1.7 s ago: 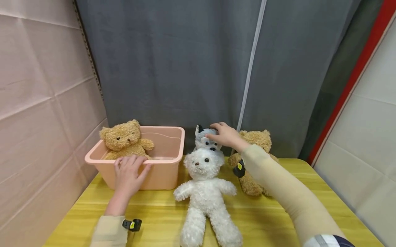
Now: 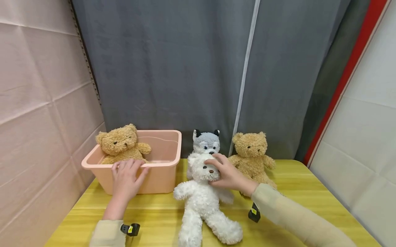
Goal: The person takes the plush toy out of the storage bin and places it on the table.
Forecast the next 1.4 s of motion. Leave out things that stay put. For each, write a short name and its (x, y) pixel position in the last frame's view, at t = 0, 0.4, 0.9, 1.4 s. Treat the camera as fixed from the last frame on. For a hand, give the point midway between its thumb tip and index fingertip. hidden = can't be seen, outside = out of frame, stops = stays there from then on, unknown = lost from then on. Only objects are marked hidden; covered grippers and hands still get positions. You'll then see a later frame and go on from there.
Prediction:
right hand: (207, 175) (206, 161) (174, 127) (139, 122)

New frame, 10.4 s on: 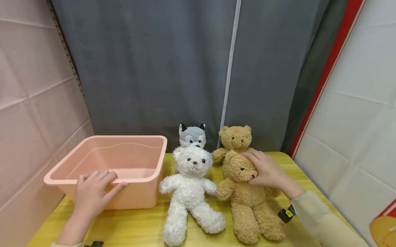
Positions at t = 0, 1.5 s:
right hand: (245, 168) (262, 149)

